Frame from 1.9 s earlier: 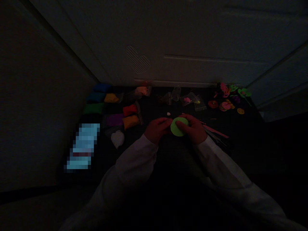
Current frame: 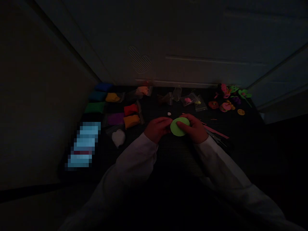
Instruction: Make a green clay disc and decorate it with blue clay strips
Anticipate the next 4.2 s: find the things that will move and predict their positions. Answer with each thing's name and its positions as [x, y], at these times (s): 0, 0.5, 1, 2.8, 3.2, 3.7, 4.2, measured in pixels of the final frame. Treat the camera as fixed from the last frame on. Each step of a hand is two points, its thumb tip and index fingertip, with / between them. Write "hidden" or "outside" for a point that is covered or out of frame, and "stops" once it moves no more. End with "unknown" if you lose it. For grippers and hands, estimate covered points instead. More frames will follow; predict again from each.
green clay disc: [180, 126] [179, 127] [178, 129] [175, 128] [175, 128] [176, 126] [197, 78]
left hand: [173, 120]/[172, 121] [174, 120]/[173, 121] [173, 120]/[173, 122] [55, 223]/[101, 178] [159, 135]/[158, 130] [175, 122]/[175, 119] [194, 72]/[194, 69]
right hand: [177, 124]/[178, 121] [176, 124]/[177, 121] [175, 126]/[177, 123] [176, 125]/[176, 122] [176, 126]/[176, 122] [179, 121]/[179, 120] [210, 72]/[203, 78]

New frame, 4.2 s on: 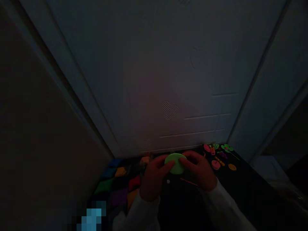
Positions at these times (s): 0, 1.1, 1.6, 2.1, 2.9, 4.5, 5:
green clay disc: [176, 164] [169, 164] [170, 163] [169, 166] [171, 164] [165, 173] [155, 196]
left hand: [173, 161]/[174, 157] [170, 167]/[170, 161] [167, 164]/[168, 159] [166, 166]/[168, 162] [156, 160]/[164, 153] [164, 176]/[162, 171] [153, 202]/[151, 190]
right hand: [180, 162]/[180, 161] [173, 165]/[173, 167] [172, 163]/[171, 162] [186, 180]/[187, 161] [181, 169]/[172, 166] unknown

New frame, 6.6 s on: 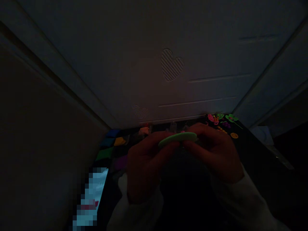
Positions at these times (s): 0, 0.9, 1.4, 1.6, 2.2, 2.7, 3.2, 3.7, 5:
green clay disc: [178, 139] [183, 153] [185, 158] [185, 158] [184, 155] [181, 155] [184, 159] [179, 160] [179, 154]
left hand: [175, 143]/[177, 136] [176, 160]/[182, 150] [183, 165]/[188, 154] [184, 164]/[188, 153] [178, 160]/[184, 152] [182, 162]/[186, 149] [181, 162]/[187, 152] [179, 160]/[188, 152] [176, 160]/[184, 149]
right hand: [184, 144]/[182, 140] [189, 160]/[185, 150] [191, 164]/[188, 155] [190, 164]/[186, 153] [191, 162]/[187, 150] [189, 162]/[187, 153] [188, 165]/[185, 159] [186, 169]/[181, 161] [186, 164]/[179, 151]

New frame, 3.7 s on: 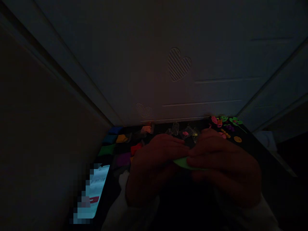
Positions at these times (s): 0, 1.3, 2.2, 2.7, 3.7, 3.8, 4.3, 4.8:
green clay disc: [186, 164] [186, 158] [184, 154] [184, 154] [180, 145] [179, 143] [178, 136] [183, 127]
left hand: [185, 164]/[195, 156] [182, 163]/[191, 153] [177, 161]/[184, 150] [177, 160]/[181, 147] [178, 150]/[180, 141] [176, 148]/[178, 140] [171, 139]/[172, 134] [177, 138]/[175, 127]
right hand: [193, 174]/[188, 165] [193, 169]/[188, 156] [196, 163]/[195, 154] [199, 161]/[195, 155] [192, 150]/[189, 144] [190, 150]/[187, 142] [190, 140]/[188, 137] [195, 133]/[192, 134]

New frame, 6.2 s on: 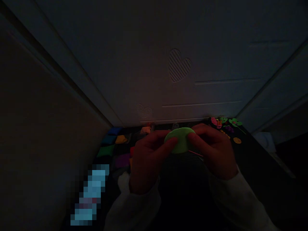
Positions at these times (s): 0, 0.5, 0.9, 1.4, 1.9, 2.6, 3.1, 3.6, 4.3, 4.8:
green clay disc: [180, 140] [179, 141] [180, 142] [180, 142] [182, 142] [182, 142] [178, 174] [178, 177] [178, 181] hidden
left hand: [175, 139]/[175, 133] [172, 138]/[173, 134] [169, 136]/[173, 134] [174, 139]/[175, 134] [182, 146]/[182, 142] [168, 136]/[168, 126] [145, 134]/[151, 128] [141, 131]/[149, 128] [168, 159]/[170, 150] [203, 167]/[197, 149]
right hand: [189, 137]/[188, 138] [188, 139]/[187, 138] [187, 139]/[186, 139] [187, 139]/[186, 139] [188, 138]/[187, 138] [187, 136]/[185, 130] [180, 165]/[179, 162] [164, 187]/[159, 164] [198, 157]/[193, 144] [208, 161]/[206, 150]

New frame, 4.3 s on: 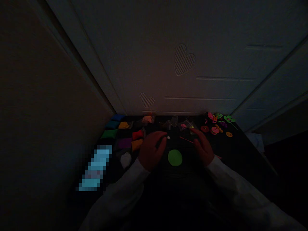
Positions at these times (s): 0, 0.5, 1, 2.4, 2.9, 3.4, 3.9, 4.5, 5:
flat pink sculpting tool: [218, 157] [218, 157] [218, 157] [218, 148] stops
black-handled scissors: [207, 149] [207, 149] [207, 149] [212, 147] [210, 145] [206, 141] [207, 145] [205, 142] [209, 146]
left hand: [167, 140]/[169, 134] [196, 152]/[193, 138] [197, 153]/[193, 139] [176, 155]/[174, 150] [186, 152]/[185, 143] [194, 157]/[192, 143] [188, 150]/[184, 137] unknown
right hand: [193, 142]/[190, 131] [201, 147]/[201, 138] [231, 141]/[226, 133] [224, 152]/[224, 149] [222, 153]/[221, 150] [222, 154]/[222, 150] stops

